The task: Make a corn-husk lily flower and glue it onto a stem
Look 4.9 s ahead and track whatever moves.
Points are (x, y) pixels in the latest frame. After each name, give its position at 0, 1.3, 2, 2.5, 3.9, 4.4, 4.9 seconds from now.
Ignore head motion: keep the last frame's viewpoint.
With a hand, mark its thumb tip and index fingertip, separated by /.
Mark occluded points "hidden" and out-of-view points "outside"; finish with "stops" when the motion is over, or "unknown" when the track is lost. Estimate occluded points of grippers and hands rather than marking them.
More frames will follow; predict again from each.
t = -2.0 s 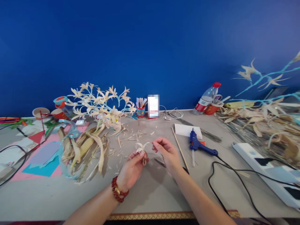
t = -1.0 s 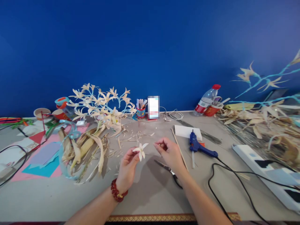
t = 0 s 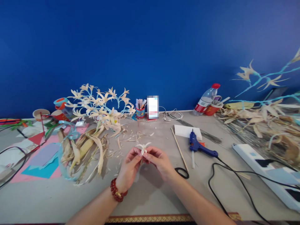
corn-husk lily flower: (143, 149) (142, 156) (141, 155) (143, 157) (143, 157) (143, 160) (142, 162)
left hand: (142, 154)/(141, 154) (140, 158)/(141, 155) (139, 158)/(141, 157) (141, 160)/(142, 157) (142, 160)/(143, 157) (141, 162)/(144, 163) (140, 164)/(143, 164)
right hand: (145, 154)/(145, 154) (143, 158)/(143, 160) (146, 160)/(145, 158) (149, 161)/(147, 161) (149, 161)/(147, 163) (149, 163)/(148, 164) (148, 165)/(146, 163)

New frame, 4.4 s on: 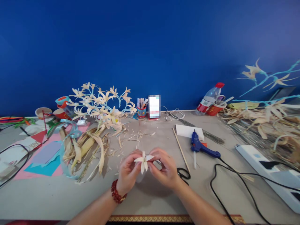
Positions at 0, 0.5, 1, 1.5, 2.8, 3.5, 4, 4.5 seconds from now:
corn-husk lily flower: (144, 160) (143, 161) (140, 156) (142, 149) (144, 155) (144, 156) (143, 157) (142, 154)
left hand: (142, 161)/(145, 163) (141, 163)/(144, 163) (140, 159)/(142, 157) (140, 155)/(141, 152) (143, 158)/(143, 156) (143, 158)/(144, 158) (141, 160)/(143, 160) (142, 158)/(142, 157)
right hand: (150, 163)/(149, 164) (149, 164)/(147, 163) (146, 161)/(144, 156) (143, 158)/(144, 162) (150, 160)/(147, 159) (150, 160)/(148, 159) (150, 162)/(147, 159) (145, 160)/(145, 162)

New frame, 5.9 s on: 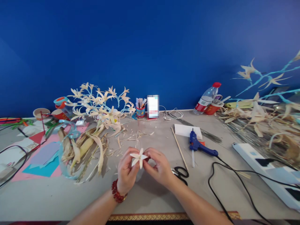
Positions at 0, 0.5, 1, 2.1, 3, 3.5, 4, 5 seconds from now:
corn-husk lily flower: (140, 157) (140, 158) (147, 144) (143, 144) (133, 143) (135, 144) (138, 144) (139, 147)
black-handled scissors: (174, 172) (174, 172) (174, 172) (174, 172) (174, 172) (174, 177) (177, 182) (159, 175)
left hand: (139, 159)/(142, 161) (139, 160)/(143, 160) (143, 156)/(143, 151) (142, 152)/(142, 150) (140, 151)/(139, 151) (140, 152)/(138, 151) (143, 154)/(141, 155) (144, 156)/(142, 157)
right hand: (143, 161)/(144, 163) (143, 161)/(144, 163) (146, 152)/(147, 154) (145, 153)/(146, 156) (145, 153)/(145, 155) (181, 182)/(181, 174) (185, 188)/(183, 184) (169, 181)/(169, 175)

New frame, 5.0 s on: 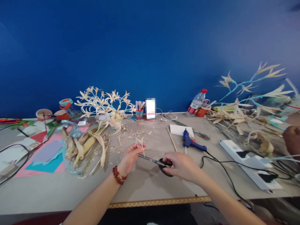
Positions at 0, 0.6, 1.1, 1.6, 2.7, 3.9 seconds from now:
corn-husk lily flower: (139, 141) (124, 133) (131, 136) (136, 139) (151, 142) (157, 186)
black-handled scissors: (157, 162) (157, 170) (156, 159) (159, 156) hidden (165, 164)
light blue ribbon: (65, 156) (65, 156) (65, 156) (65, 156) (65, 156) (133, 145)
left hand: (144, 149)/(142, 150) (129, 138)/(128, 139) (135, 141)/(134, 141) (140, 145)/(138, 147) (117, 146)/(119, 142) (138, 153)/(138, 156)
right hand: (165, 169)/(165, 165) (165, 174)/(166, 171) (163, 162)/(165, 160) (164, 157)/(164, 157) (150, 148)/(151, 149) (156, 188)/(152, 185)

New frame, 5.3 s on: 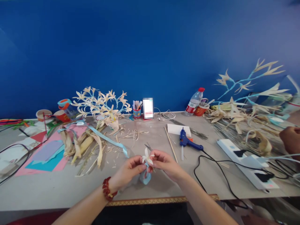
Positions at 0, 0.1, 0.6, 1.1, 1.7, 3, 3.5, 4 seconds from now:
corn-husk lily flower: (147, 159) (148, 153) (150, 146) (144, 140) (143, 139) (137, 135) (137, 135) hidden
blue hot glue gun: (185, 139) (185, 139) (185, 139) (184, 139) (194, 129) (155, 147) stops
light blue ribbon: (124, 150) (124, 149) (123, 152) (138, 158) stops
left hand: (147, 167)/(149, 168) (148, 167)/(147, 169) (151, 153)/(151, 154) (144, 146)/(144, 148) (143, 147)/(143, 147) (139, 143)/(139, 144) (139, 143)/(140, 145) unknown
right hand: (151, 161)/(153, 161) (152, 157)/(153, 156) (150, 151)/(150, 151) (193, 146)/(188, 137) (196, 135)/(196, 130) (154, 152)/(155, 154) stops

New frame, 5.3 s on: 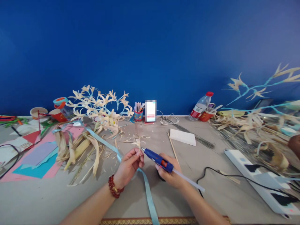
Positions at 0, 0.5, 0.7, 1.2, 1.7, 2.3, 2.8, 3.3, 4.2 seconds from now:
corn-husk lily flower: (138, 143) (133, 141) (128, 140) (127, 140) (131, 142) (133, 143) (136, 147) (137, 146) (141, 148)
blue hot glue gun: (159, 161) (166, 157) (180, 144) (186, 147) stops
light blue ribbon: (141, 171) (141, 171) (141, 171) (141, 171) (138, 176) (135, 182) (137, 188) (139, 183) (142, 180)
left hand: (141, 152)/(141, 155) (136, 150)/(137, 153) (132, 149)/(132, 150) (131, 149)/(132, 149) (134, 151)/(134, 152) (138, 154)/(137, 156) (140, 156)/(139, 159) (139, 155)/(139, 158) (141, 158)/(140, 159)
right hand: (158, 166)/(160, 168) (166, 161)/(166, 158) (184, 151)/(184, 147) (189, 159)/(186, 151) outside (143, 162)/(148, 167) (148, 153)/(146, 154) (146, 158)/(149, 158) (144, 154)/(145, 156)

